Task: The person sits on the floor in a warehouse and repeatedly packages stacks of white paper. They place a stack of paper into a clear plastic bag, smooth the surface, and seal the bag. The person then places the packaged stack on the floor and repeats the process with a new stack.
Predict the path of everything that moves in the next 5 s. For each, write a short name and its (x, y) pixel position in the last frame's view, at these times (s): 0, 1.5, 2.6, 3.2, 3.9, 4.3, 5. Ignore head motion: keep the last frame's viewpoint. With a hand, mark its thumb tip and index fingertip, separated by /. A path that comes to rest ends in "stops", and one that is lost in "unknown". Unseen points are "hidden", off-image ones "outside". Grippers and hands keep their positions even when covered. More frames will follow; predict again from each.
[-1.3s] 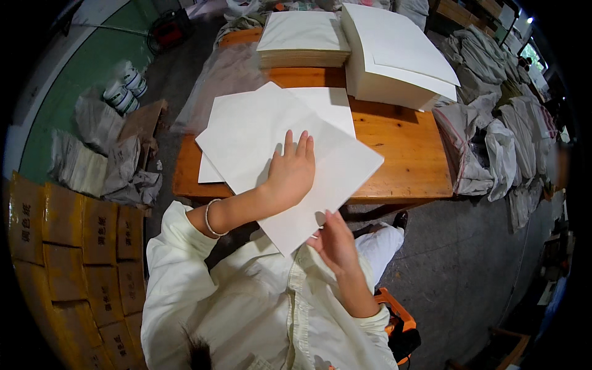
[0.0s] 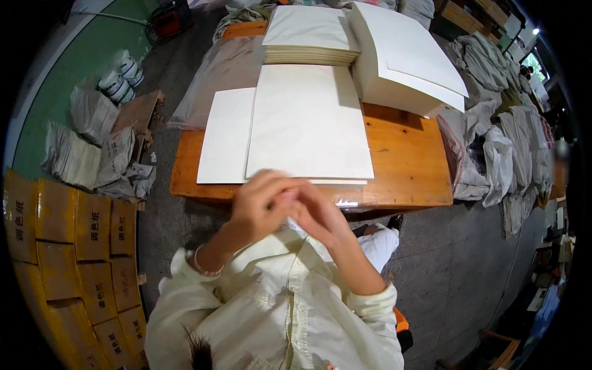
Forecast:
thin clear adhesive backing strip: hidden (250, 194) (428, 298) hidden hidden hidden hidden
left hand: (284, 193)/(291, 186) (243, 200)/(253, 206) (226, 197)/(223, 180) (240, 191)/(240, 188) (237, 177)/(240, 173) (238, 172)/(239, 175) (241, 163)/(240, 161)
right hand: (303, 187)/(287, 178) (255, 208)/(254, 196) (435, 232)/(445, 225) (366, 198)/(368, 193) (368, 181)/(367, 178) (366, 178)/(364, 179) (365, 168)/(366, 170)

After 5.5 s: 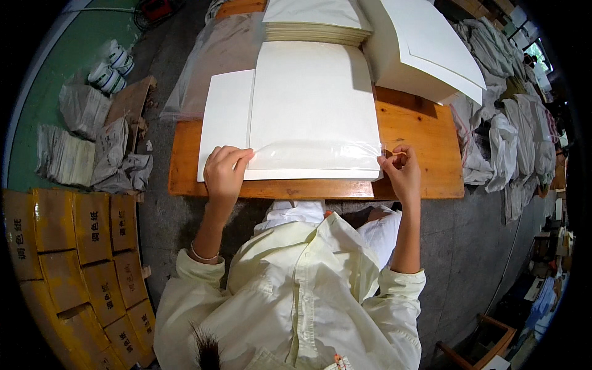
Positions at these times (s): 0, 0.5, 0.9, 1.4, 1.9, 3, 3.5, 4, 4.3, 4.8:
white paper stack in clear plastic bag: (314, 105) (314, 106) (315, 105) (313, 106) (315, 106) (325, 114) outside outside (311, 2) (316, 3)
left hand: (248, 155)/(247, 151) (249, 154)/(244, 131) (259, 166)/(281, 159) (341, 177)/(343, 149) (293, 175)/(273, 132) (242, 138)/(242, 122) (247, 142)/(247, 128) (251, 145)/(250, 133) (253, 146)/(249, 133) (258, 147)/(250, 132)
right hand: (381, 158)/(394, 154) (382, 159)/(391, 150) (384, 168)/(377, 160) (364, 165)/(367, 145) (350, 164)/(366, 141) (378, 172)/(370, 164) (358, 26)/(342, 20) (341, 12)/(337, 10) (342, 16)/(339, 21) (356, 65)/(360, 59)

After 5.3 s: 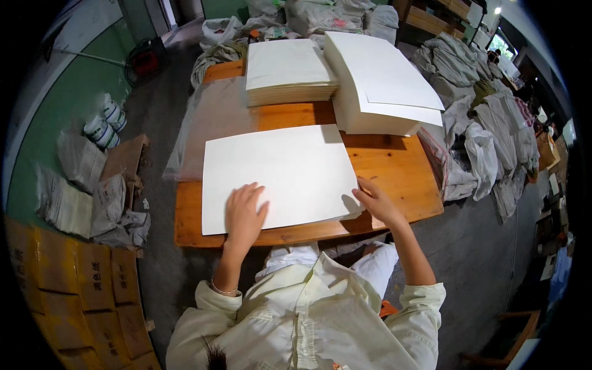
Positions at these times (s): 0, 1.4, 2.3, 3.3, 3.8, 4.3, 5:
left hand: (268, 204)/(262, 189) (299, 208)/(298, 190) (301, 213)/(307, 196) (298, 207)/(303, 188) (299, 208)/(298, 183) (296, 205)/(300, 181) (295, 205)/(306, 188)
right hand: (353, 190)/(351, 180) (349, 204)/(347, 185) stops

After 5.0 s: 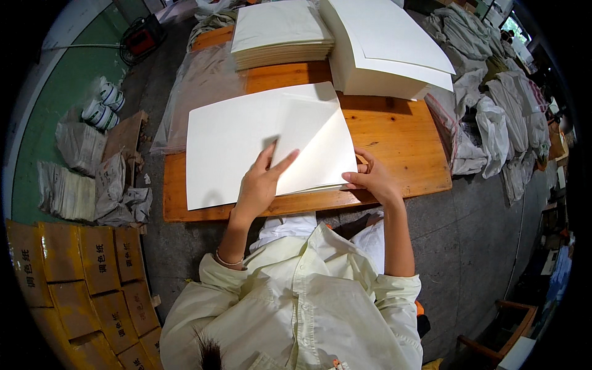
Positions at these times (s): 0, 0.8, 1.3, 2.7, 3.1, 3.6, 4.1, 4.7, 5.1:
left hand: (285, 174)/(296, 155) (287, 173)/(298, 154) (283, 171)/(296, 154) (299, 188)/(303, 161) (288, 177)/(300, 162) (296, 183)/(297, 159) (296, 184)/(299, 161) (286, 172)/(298, 156) (289, 178)/(303, 164)
right hand: (344, 175)/(348, 151) (344, 174)/(350, 149) (344, 172)/(350, 148) (346, 169)/(352, 149) (356, 161)/(361, 144) (351, 168)/(359, 142) (343, 171)/(354, 140) (345, 177)/(352, 142) (342, 175)/(350, 144)

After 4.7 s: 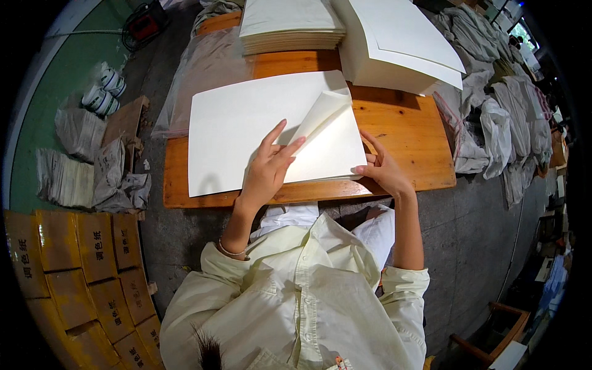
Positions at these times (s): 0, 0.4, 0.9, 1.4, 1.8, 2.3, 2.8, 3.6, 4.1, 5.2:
stack of white paper sheets: (274, 130) (274, 131) (274, 131) (274, 130) (275, 130) (276, 131) (273, 130) (275, 128) (274, 128) (397, 194)
clear plastic bag: (204, 73) (204, 73) (204, 73) (204, 73) (204, 73) (204, 73) (204, 73) (211, 69) (194, 73) (255, 131)
left hand: (293, 160)/(307, 144) (295, 166)/(311, 152) (293, 159)/(304, 146) (288, 158)/(303, 148) (289, 161)/(302, 148) (294, 164)/(308, 147) (302, 172)/(299, 142) (183, 102)/(180, 106) (161, 39)/(153, 45) (283, 158)/(276, 123)
right hand: (353, 167)/(360, 133) (350, 165)/(358, 135) (352, 168)/(359, 136) (353, 167)/(359, 135) (351, 164)/(358, 134) (352, 154)/(360, 135) (356, 103)/(338, 116) (346, 122)/(344, 110) (347, 125)/(341, 116) (460, 261)/(460, 242)

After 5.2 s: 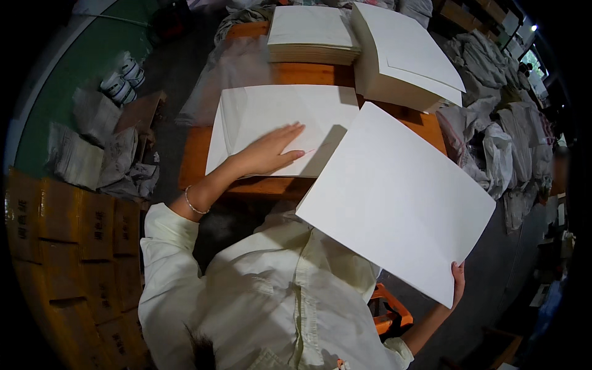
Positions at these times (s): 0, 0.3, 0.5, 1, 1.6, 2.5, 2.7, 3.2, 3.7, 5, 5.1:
stack of white paper sheets: (398, 199) (394, 211) (395, 223) (377, 229) (383, 201) (379, 203) (379, 203) (378, 200) (369, 199) (337, 182) (327, 178)
clear plastic bag: (273, 129) (284, 134) (287, 130) (291, 128) (285, 128) (286, 127) (287, 127) (290, 125) (287, 125) (305, 158) (304, 162)
left hand: (297, 154)/(293, 123) (319, 147)/(309, 121) (319, 160)/(306, 127) (310, 153)/(306, 144) (289, 174)/(295, 160) (277, 181)/(276, 175) (277, 183)/(274, 181) (288, 186)/(286, 185) (308, 154)/(302, 154) (332, 194)/(324, 193) (337, 201)/(330, 200)
right hand: (455, 264)/(456, 248) (451, 275)/(451, 258) (449, 282)/(449, 265) (442, 277)/(440, 261) (435, 253)/(434, 240) (430, 257)/(431, 246) (431, 255)/(430, 244) (422, 256)/(421, 243) (412, 258)/(412, 245) (381, 239)/(381, 223) (372, 232)/(371, 217)

